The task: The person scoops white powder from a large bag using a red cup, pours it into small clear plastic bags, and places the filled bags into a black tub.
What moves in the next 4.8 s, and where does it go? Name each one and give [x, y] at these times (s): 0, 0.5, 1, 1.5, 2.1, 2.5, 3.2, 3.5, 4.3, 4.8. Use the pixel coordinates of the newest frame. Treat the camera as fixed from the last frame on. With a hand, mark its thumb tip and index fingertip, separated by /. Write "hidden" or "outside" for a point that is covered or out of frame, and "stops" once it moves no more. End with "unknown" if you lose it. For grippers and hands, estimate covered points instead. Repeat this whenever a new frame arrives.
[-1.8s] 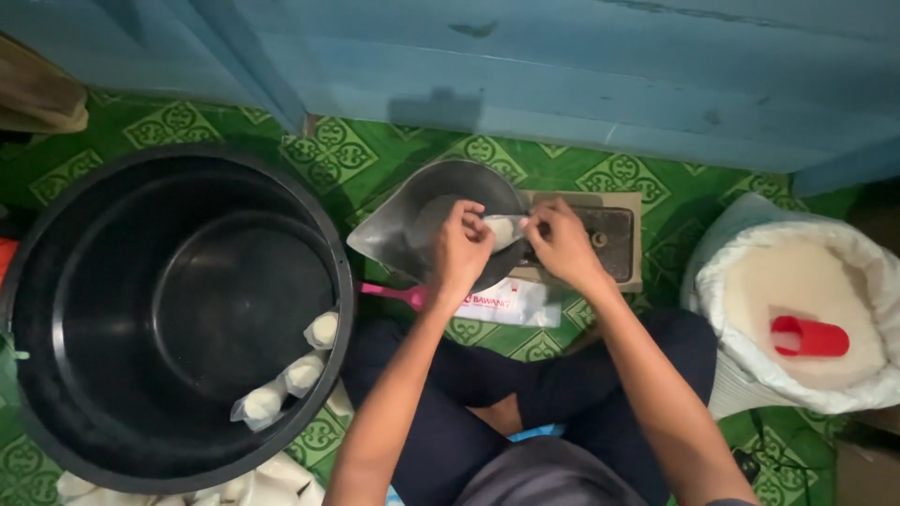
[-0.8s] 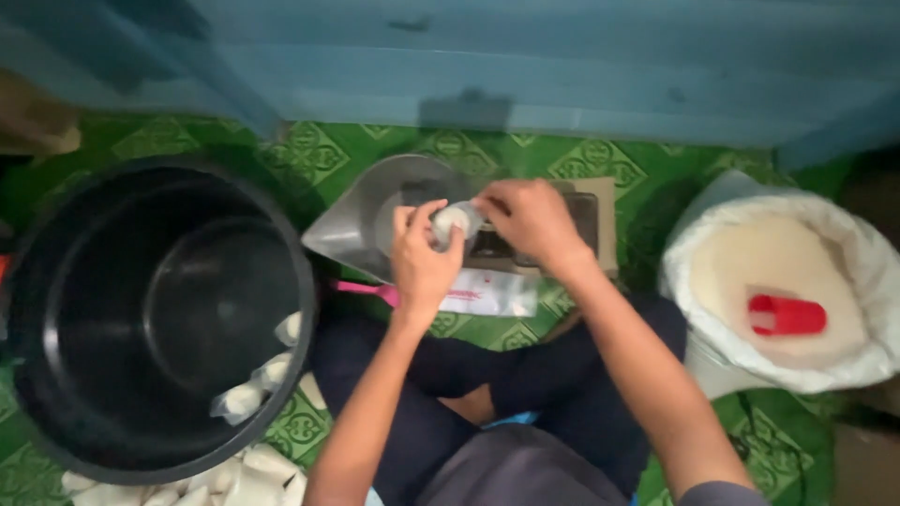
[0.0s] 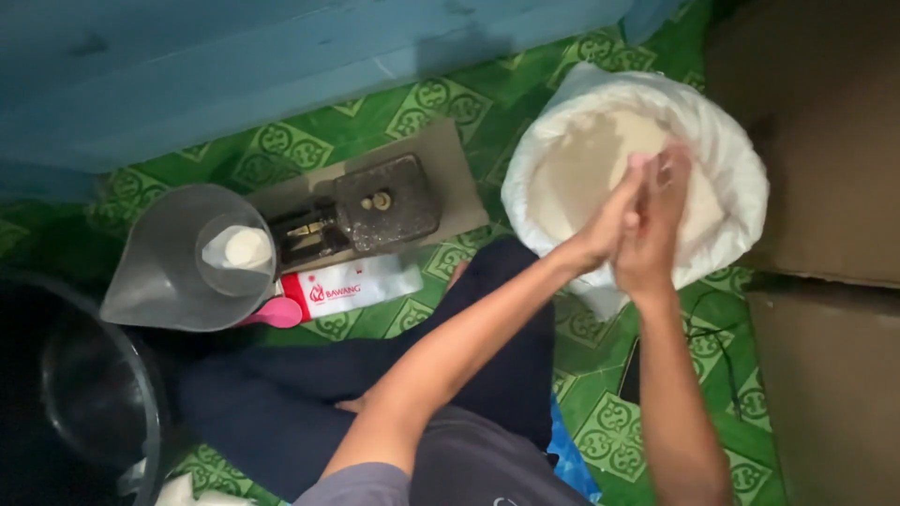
red plastic cup: [638, 219] [658, 211] [661, 210] [641, 196] [300, 231] [185, 233] [161, 244] [163, 243] [183, 232] [178, 239]
left hand: [661, 196]/[658, 150] [504, 272]/[511, 260] [431, 321]/[436, 307] [366, 348]/[368, 348] [366, 341]/[359, 344] stops
right hand: [628, 214]/[667, 148] [623, 231]/[692, 197] [657, 219]/[664, 210] [647, 198]/[656, 202] [304, 239]/[346, 190] [214, 259]/[202, 188] [207, 269]/[160, 203] [206, 268]/[165, 202] [225, 251]/[195, 189] [219, 268]/[183, 199]

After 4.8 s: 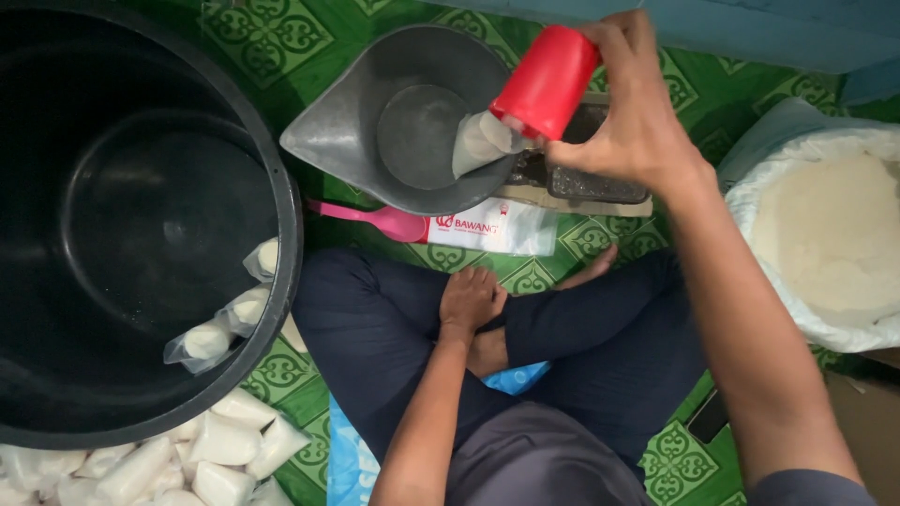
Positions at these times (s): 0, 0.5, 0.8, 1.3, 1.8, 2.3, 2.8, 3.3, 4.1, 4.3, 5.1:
right hand: [536, 142]/[577, 36] [528, 139]/[566, 31] [533, 131]/[574, 35] [555, 122]/[590, 33] [557, 126]/[595, 34] [533, 134]/[573, 38] [535, 132]/[575, 38] [552, 127]/[586, 37] [528, 137]/[570, 43] [535, 134]/[575, 40] [539, 137]/[579, 43]

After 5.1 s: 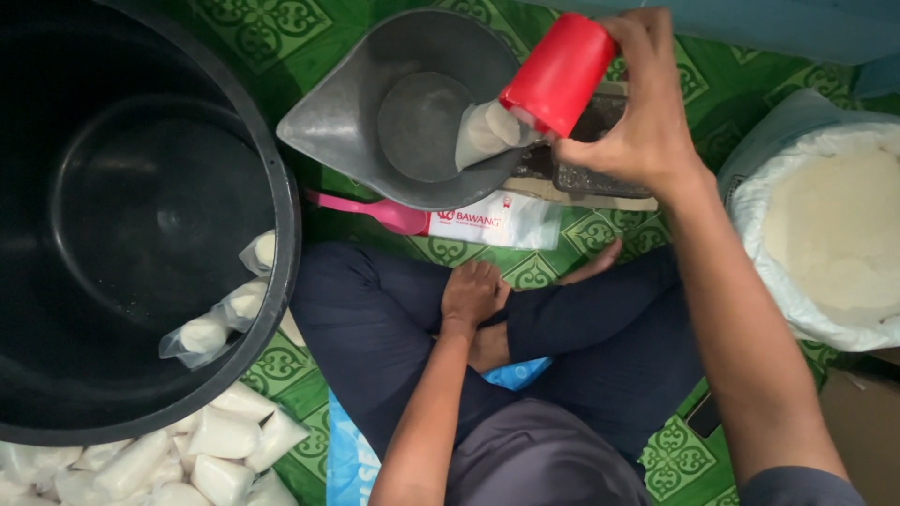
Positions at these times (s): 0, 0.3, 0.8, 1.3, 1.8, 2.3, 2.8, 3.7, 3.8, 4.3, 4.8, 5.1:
right hand: [550, 130]/[596, 31] [547, 128]/[592, 30] [556, 125]/[599, 32] [567, 116]/[609, 31] [568, 117]/[608, 29] [569, 116]/[609, 34] [566, 124]/[608, 36] [553, 127]/[600, 33] [557, 126]/[602, 33] stops

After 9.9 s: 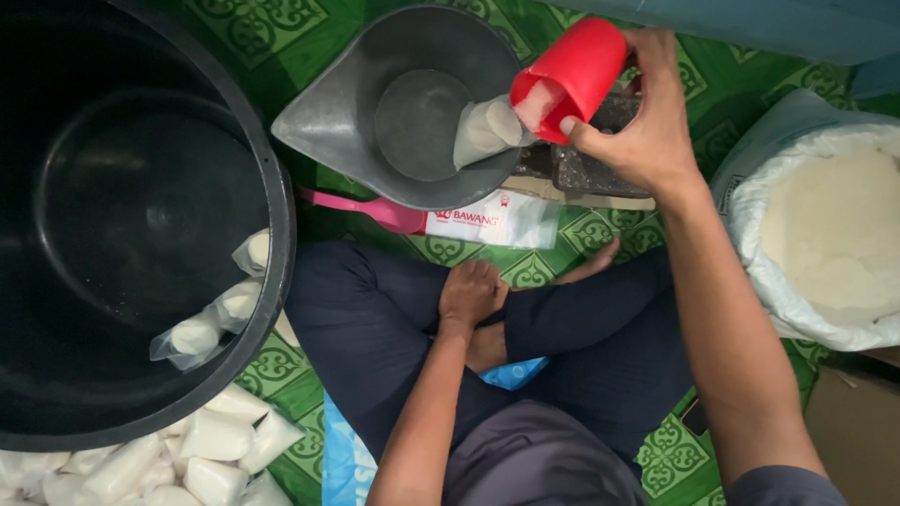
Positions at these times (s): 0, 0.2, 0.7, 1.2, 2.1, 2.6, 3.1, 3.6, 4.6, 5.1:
small clear bag of white powder: [488, 129] [488, 129] [488, 129] [488, 129] [488, 129] [502, 124] [505, 126] [190, 271] [275, 189] [266, 185]
red plastic cup: [568, 80] [572, 84] [740, 196] [868, 237] [826, 232] stops
left hand: [497, 278]/[490, 282] [499, 281]/[490, 283] [489, 282]/[484, 283] [491, 278]/[488, 295] [548, 189]/[544, 162] [500, 157]/[503, 154] [491, 158]/[494, 154] [140, 300]/[133, 312] [281, 213]/[274, 205] [274, 206]/[270, 193]
right hand: [567, 118]/[608, 44] [575, 114]/[611, 51] [805, 216]/[810, 186] [862, 252]/outside [580, 145]/[585, 93] [517, 99]/[517, 95] [518, 101]/[511, 97] [229, 230]/[234, 215] [281, 155]/[291, 162] [280, 157]/[284, 158]

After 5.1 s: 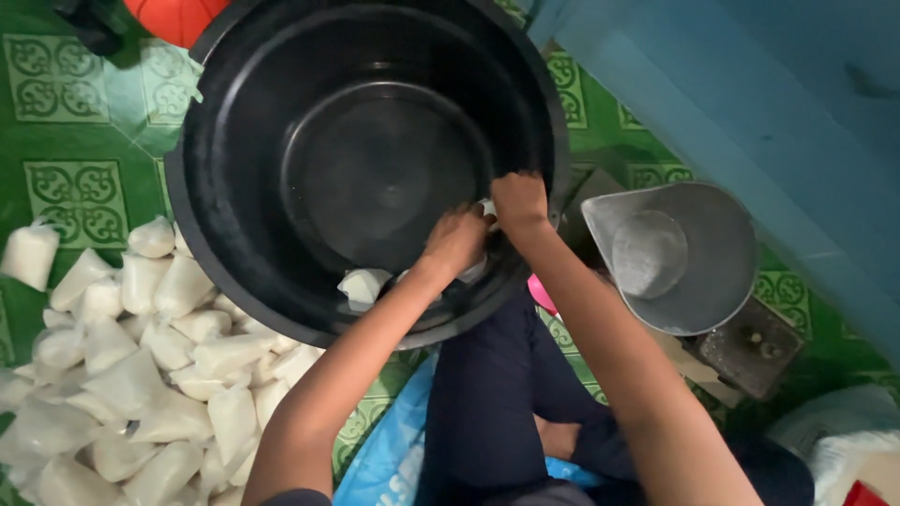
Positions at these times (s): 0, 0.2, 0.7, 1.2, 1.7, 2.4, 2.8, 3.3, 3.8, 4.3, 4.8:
small clear bag of white powder: [487, 212] [489, 218] [517, 229] [517, 229] [517, 229] hidden hidden hidden hidden hidden hidden
empty small clear plastic bag: hidden hidden hidden [639, 361] [705, 501] outside outside outside outside outside outside
left hand: [495, 234]/[491, 222] [492, 230]/[483, 221] [608, 412]/[618, 403] [620, 495]/[619, 492] outside/[728, 473] outside outside outside outside outside outside
right hand: [506, 199]/[504, 200] [500, 204]/[503, 183] [639, 368]/[639, 358] [627, 365]/[636, 371] outside/[720, 505] outside outside outside outside outside outside

